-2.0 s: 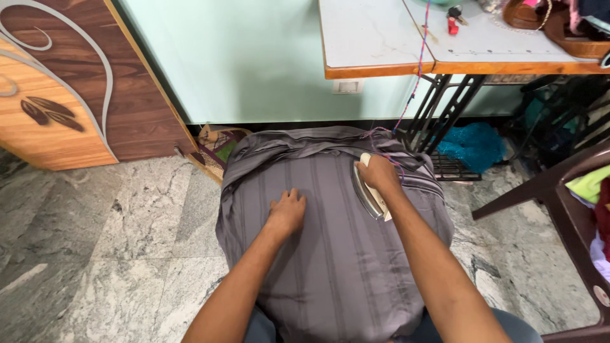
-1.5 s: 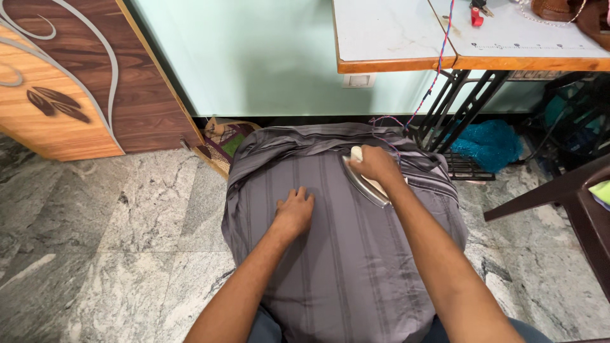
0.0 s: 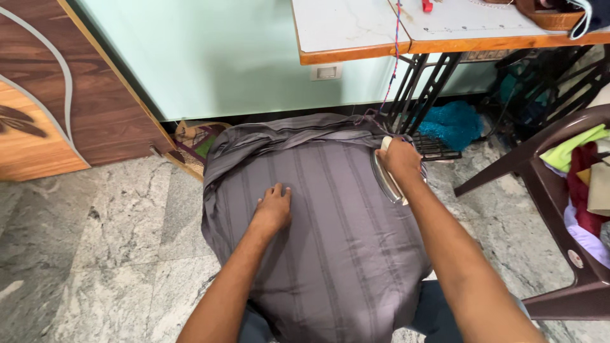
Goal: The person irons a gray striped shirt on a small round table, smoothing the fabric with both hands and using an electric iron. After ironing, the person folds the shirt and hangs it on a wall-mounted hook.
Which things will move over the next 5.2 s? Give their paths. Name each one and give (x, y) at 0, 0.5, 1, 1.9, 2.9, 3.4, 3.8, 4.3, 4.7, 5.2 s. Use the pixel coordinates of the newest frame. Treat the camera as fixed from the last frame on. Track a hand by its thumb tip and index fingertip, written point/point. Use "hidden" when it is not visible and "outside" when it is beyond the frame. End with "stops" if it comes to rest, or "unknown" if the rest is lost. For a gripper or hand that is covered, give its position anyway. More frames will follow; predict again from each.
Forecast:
cream electric iron: (391, 171) (381, 174) (377, 168) (375, 204) (395, 189) (399, 179) (409, 192) (399, 183) (399, 193) (398, 181)
gray striped shirt: (316, 217) (316, 217) (316, 217) (316, 217) (329, 219) (326, 211) (328, 219) (321, 217) stops
left hand: (283, 213)/(287, 190) (282, 211)/(285, 189) (284, 211)/(284, 188) (310, 194)/(306, 190) (405, 163)/(384, 169) (405, 150)/(385, 160) (416, 163)/(395, 172) (401, 151)/(380, 162) (401, 161)/(379, 171) (401, 150)/(379, 161)
right hand: (377, 152)/(395, 147) (366, 155)/(382, 151) (361, 149)/(378, 142) (356, 216)/(353, 191) (519, 178)/(503, 176) (509, 179)/(494, 179) (500, 179)/(486, 177) (497, 181)/(484, 179) (495, 179)/(482, 177) (497, 184)/(484, 181)

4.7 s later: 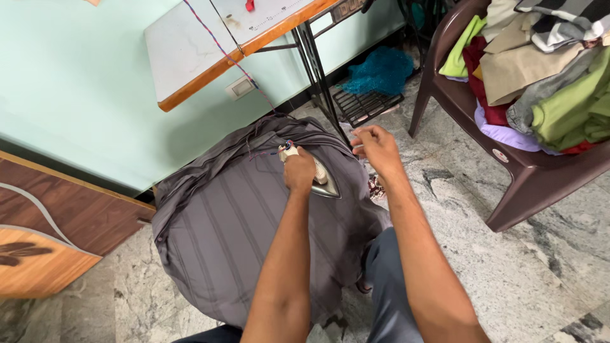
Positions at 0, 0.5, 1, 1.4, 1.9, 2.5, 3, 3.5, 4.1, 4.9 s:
cream electric iron: (315, 173) (312, 164) (323, 172) (324, 164) (311, 167) (301, 194) (306, 194) (287, 207) (269, 223) (225, 238)
gray striped shirt: (262, 224) (259, 222) (263, 224) (261, 224) (260, 225) (261, 228) (261, 228) (261, 228) (261, 228) (249, 215)
left hand: (300, 147)/(293, 163) (297, 137)/(290, 154) (308, 146)/(299, 162) (306, 138)/(296, 156) (300, 142)/(291, 155) (256, 205)/(265, 219) (206, 246)/(205, 242) (209, 260)/(203, 243) (200, 259)/(192, 243) (184, 262)/(185, 249)
right hand: (361, 132)/(355, 133) (365, 135)/(359, 136) (359, 134)/(354, 134) (359, 136)/(354, 138) (365, 137)/(363, 139) (297, 186)/(296, 165) (305, 185)/(300, 175) (287, 227)/(287, 196) (256, 239)/(268, 215) (207, 254)/(220, 230)

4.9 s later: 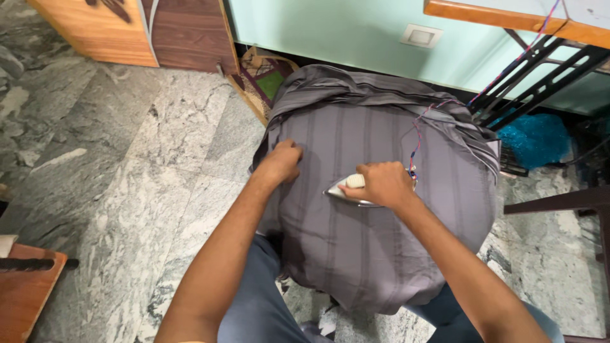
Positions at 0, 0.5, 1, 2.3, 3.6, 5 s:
cream electric iron: (366, 189) (340, 204) (327, 187) (408, 208) (362, 226) (333, 197)
gray striped shirt: (374, 176) (381, 179) (385, 182) (376, 187) (383, 188) (388, 182)
left hand: (291, 168)/(300, 158) (286, 167)/(295, 157) (290, 159)/(292, 155) (319, 194)/(316, 155) (300, 168)/(300, 163) (298, 142)/(293, 146)
right hand: (341, 189)/(363, 176) (315, 216)/(335, 196) (300, 187)/(326, 179) (382, 203)/(406, 195) (332, 222)/(359, 216) (312, 203)/(330, 191)

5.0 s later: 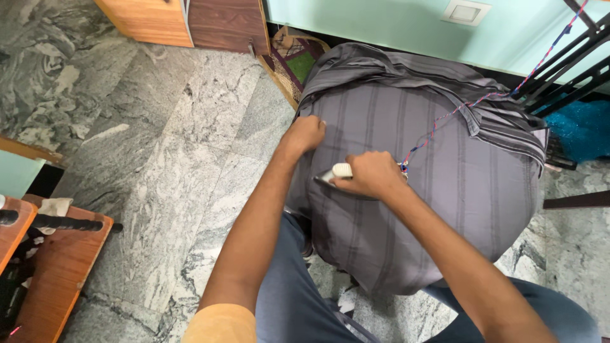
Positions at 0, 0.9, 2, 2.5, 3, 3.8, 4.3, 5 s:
cream electric iron: (356, 175) (350, 170) (467, 184) (448, 85) (424, 103) (429, 93) stops
gray striped shirt: (415, 164) (414, 170) (404, 177) (402, 183) (402, 183) (406, 190) stops
left hand: (323, 122)/(318, 126) (324, 124)/(317, 131) (331, 130)/(318, 134) (331, 134)/(318, 134) (338, 136)/(327, 131) (310, 164)/(301, 161) stops
right hand: (334, 182)/(354, 170) (327, 169)/(349, 159) (446, 164)/(474, 160) (467, 83)/(477, 82) (436, 108)/(450, 94) (508, 212)/(517, 224) (511, 205)/(516, 214) (517, 211)/(523, 211)

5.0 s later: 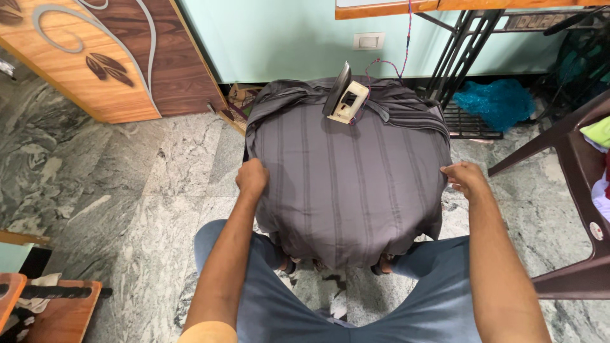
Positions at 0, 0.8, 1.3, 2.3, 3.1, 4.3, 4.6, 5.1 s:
gray striped shirt: (347, 171) (351, 166) (346, 154) (349, 146) (346, 146) (346, 149) stops
left hand: (263, 170)/(258, 169) (260, 150)/(255, 157) (254, 125)/(250, 134) (259, 113)/(255, 118) (283, 171)/(273, 170) (273, 202)/(274, 195) (288, 184)/(279, 181) (271, 175)/(267, 163)
right hand: (440, 168)/(445, 168) (454, 154)/(452, 154) (457, 126)/(445, 136) (439, 116)/(441, 117) (448, 178)/(456, 173) (452, 184)/(462, 181) (467, 163)/(471, 157) (428, 174)/(428, 155)

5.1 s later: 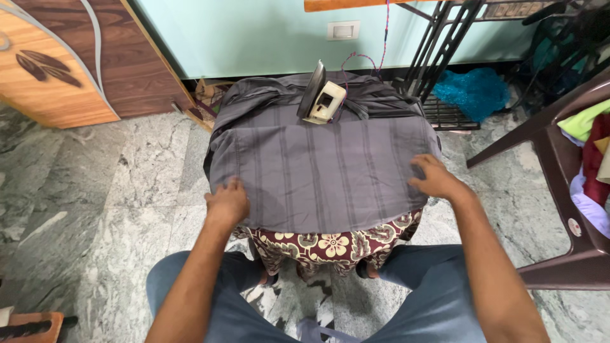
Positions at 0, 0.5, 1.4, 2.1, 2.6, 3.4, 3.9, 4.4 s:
cream electric iron: (323, 97) (323, 97) (303, 68) (296, 184) (271, 169) (264, 172) (267, 178) (270, 185)
left hand: (243, 195)/(238, 180) (267, 194)/(258, 173) (266, 185)/(256, 162) (236, 197)/(233, 167) (236, 203)/(225, 175) (233, 195)/(221, 188) (216, 182)/(210, 179) (231, 179)/(237, 177)
right hand: (412, 182)/(412, 161) (357, 131)/(366, 109) (313, 64)/(321, 50) (276, 178)/(291, 164) (251, 165)/(264, 152) (245, 175)/(255, 160) (250, 183)/(261, 170) (257, 195)/(264, 179)

